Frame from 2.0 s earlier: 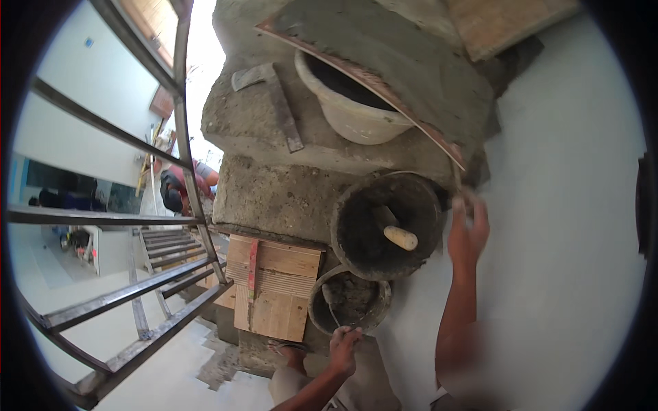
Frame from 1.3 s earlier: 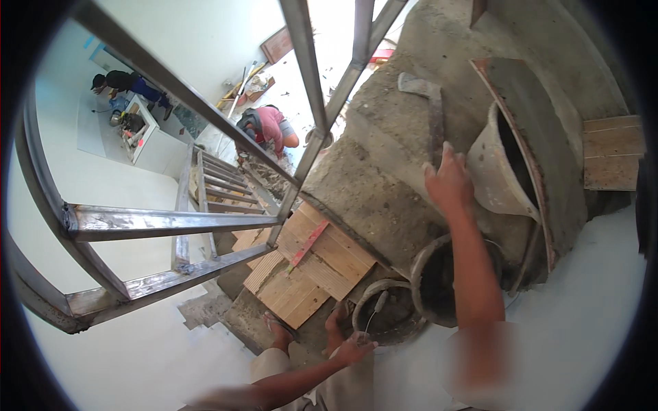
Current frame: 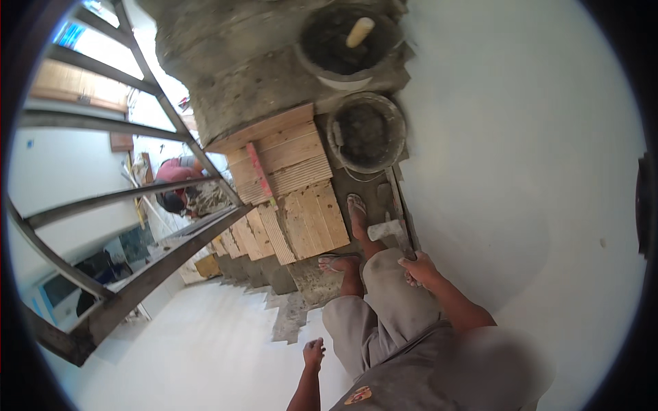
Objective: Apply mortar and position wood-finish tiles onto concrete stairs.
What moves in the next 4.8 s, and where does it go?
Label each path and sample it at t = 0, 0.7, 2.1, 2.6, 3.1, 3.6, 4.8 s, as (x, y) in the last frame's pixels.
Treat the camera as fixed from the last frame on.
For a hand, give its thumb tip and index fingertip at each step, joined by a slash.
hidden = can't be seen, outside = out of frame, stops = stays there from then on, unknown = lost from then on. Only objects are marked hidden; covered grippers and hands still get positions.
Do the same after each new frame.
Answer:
round-tipped trowel with wooden handle: (383, 191) (383, 191) (398, 212) (405, 121) (380, 131) (365, 146) (312, 116)
mortar bucket with handle grip: (366, 134) (366, 134) (366, 134) (366, 134) (363, 137) (362, 132) (374, 117)
left hand: (320, 336)/(320, 338) (332, 309)/(319, 305) (327, 305)/(313, 300) (356, 175)/(328, 169) (369, 169)/(347, 171) (371, 179)/(359, 183) (154, 321)/(90, 305)
right hand: (401, 260)/(407, 260) (392, 278)/(392, 283) (390, 245)/(398, 242) (414, 142)/(414, 134) (395, 157)/(394, 152) (375, 171)/(377, 168) (325, 140)/(319, 133)

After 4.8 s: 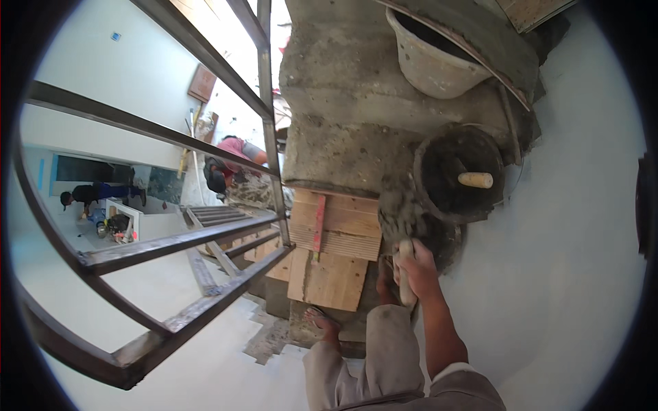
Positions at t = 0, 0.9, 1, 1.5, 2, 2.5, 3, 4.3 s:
round-tipped trowel with wooden handle: (405, 236) (399, 175) (369, 186) (460, 254) (447, 254) (433, 270) (415, 266) (435, 282)
mortar bucket with handle grip: (437, 245) (437, 245) (437, 245) (437, 245) (426, 246) (427, 244) (428, 242) (421, 246)
right hand: (401, 255)/(400, 243) (380, 183)/(386, 188) (368, 197)/(376, 200) (455, 273)/(462, 272) (453, 259)/(455, 257) (433, 279)/(438, 275) (408, 274)/(412, 274) (425, 297)/(428, 295)

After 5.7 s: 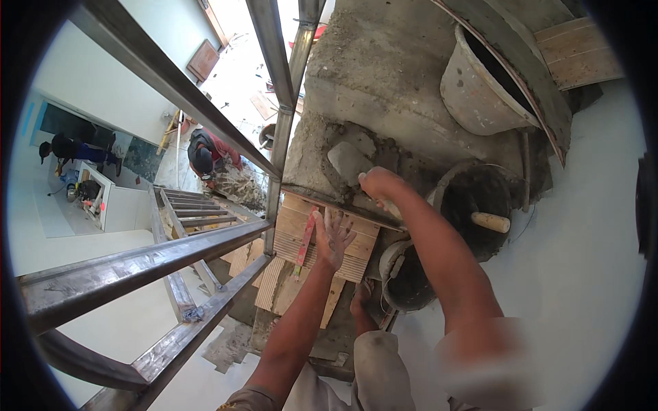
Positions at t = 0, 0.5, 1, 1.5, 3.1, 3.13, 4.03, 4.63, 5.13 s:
round-tipped trowel with wooden handle: (360, 175) (382, 185) (395, 220) (437, 274) (399, 295) (400, 297) (409, 289) (402, 220) (398, 204)
mortar bucket with handle grip: (409, 275) (409, 275) (409, 275) (415, 273) (415, 273) (415, 274) (425, 277) stops
right hand: (360, 175)/(370, 193) (384, 190)/(382, 204) (395, 227)/(397, 238) (444, 278)/(446, 277) (392, 301)/(395, 300) (394, 304)/(396, 302) (400, 314)/(398, 299) (389, 239)/(403, 228) (399, 207)/(386, 222)

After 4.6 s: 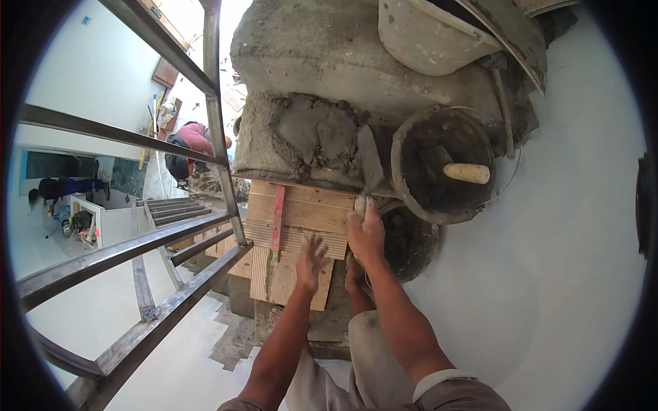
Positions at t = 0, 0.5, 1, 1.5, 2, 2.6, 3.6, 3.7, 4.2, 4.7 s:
round-tipped trowel with wooden handle: (365, 187) (359, 171) (367, 241) (412, 279) (411, 294) (422, 282) (433, 264) (435, 242) (407, 232) (408, 253)
dark mortar bucket with wire handle: (443, 164) (443, 164) (443, 164) (443, 164) (473, 165) (318, 343) (274, 340) stops
trowel with pale wooden handle: (454, 171) (454, 171) (454, 171) (454, 171) (407, 223) (310, 312) (250, 343) stops
left hand: (301, 240)/(312, 234) (307, 305)/(311, 305) (319, 270)/(312, 255) (516, 157)/(534, 141) (523, 188)/(527, 185) outside (280, 341)/(262, 336) (305, 317)/(284, 305) (370, 258)/(357, 244) (367, 269)/(358, 261)
right hand: (354, 210)/(368, 196) (360, 174)/(350, 192) (376, 253)/(366, 269) (408, 299)/(415, 295) (402, 311)/(406, 313) (417, 300)/(419, 301) (433, 286)/(439, 275) (431, 260)/(434, 252) (415, 243)/(416, 242) (419, 265)/(420, 261)

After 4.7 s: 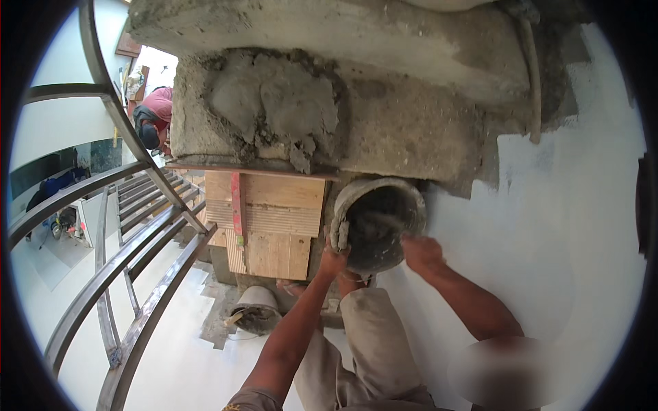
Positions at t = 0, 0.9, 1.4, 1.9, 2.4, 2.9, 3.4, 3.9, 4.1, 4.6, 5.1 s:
round-tipped trowel with wooden handle: (397, 229) (369, 249) (361, 244) (395, 255) (368, 132) (374, 132) (337, 164) (335, 131) (359, 133) (371, 149) (295, 114)
left hand: (349, 244)/(339, 234) (354, 243)/(352, 241) (353, 244)/(350, 241) (329, 233)/(309, 217) (272, 168)/(308, 159) (281, 172)/(325, 161) (277, 183)/(321, 165) (245, 186)/(286, 168) (243, 189)/(283, 165) (264, 191)/(293, 176) (253, 229)/(275, 213)
right hand: (409, 245)/(410, 239) (361, 261)/(366, 258) (353, 253)/(355, 251) (381, 279)/(383, 270) (334, 161)/(360, 147) (383, 135)/(366, 157) (341, 167)/(349, 194) (336, 132)/(349, 159) (357, 144)/(380, 147) (377, 145)/(386, 176) (297, 111)/(314, 124)

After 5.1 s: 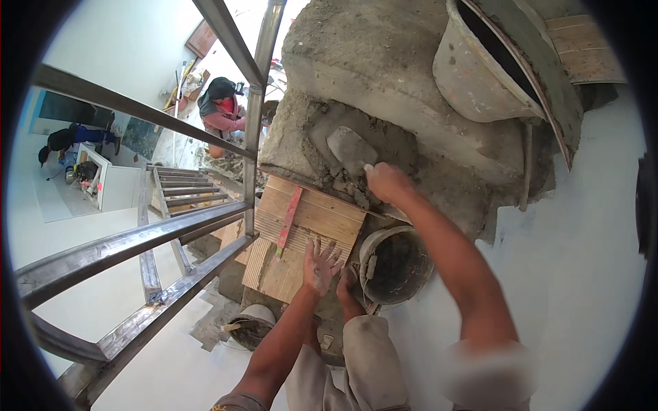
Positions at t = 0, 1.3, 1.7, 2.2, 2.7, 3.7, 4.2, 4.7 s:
round-tipped trowel with wooden handle: (364, 164) (364, 174) (409, 156) (371, 129) (384, 155) (421, 209) (406, 252) (382, 271)
left hand: (306, 240)/(319, 237) (290, 293)/(299, 284) (281, 306)/(289, 298) (299, 308)/(304, 302) (304, 294)/(308, 289) (329, 289)/(326, 281) (380, 272)/(369, 252) (373, 280)/(369, 265)
right hand: (368, 163)/(375, 175) (371, 170)/(379, 190) (411, 185)/(420, 173) (372, 157)/(377, 149) (382, 181)/(386, 173) (410, 244)/(421, 234) (410, 263)/(412, 261) (387, 284)/(392, 281)

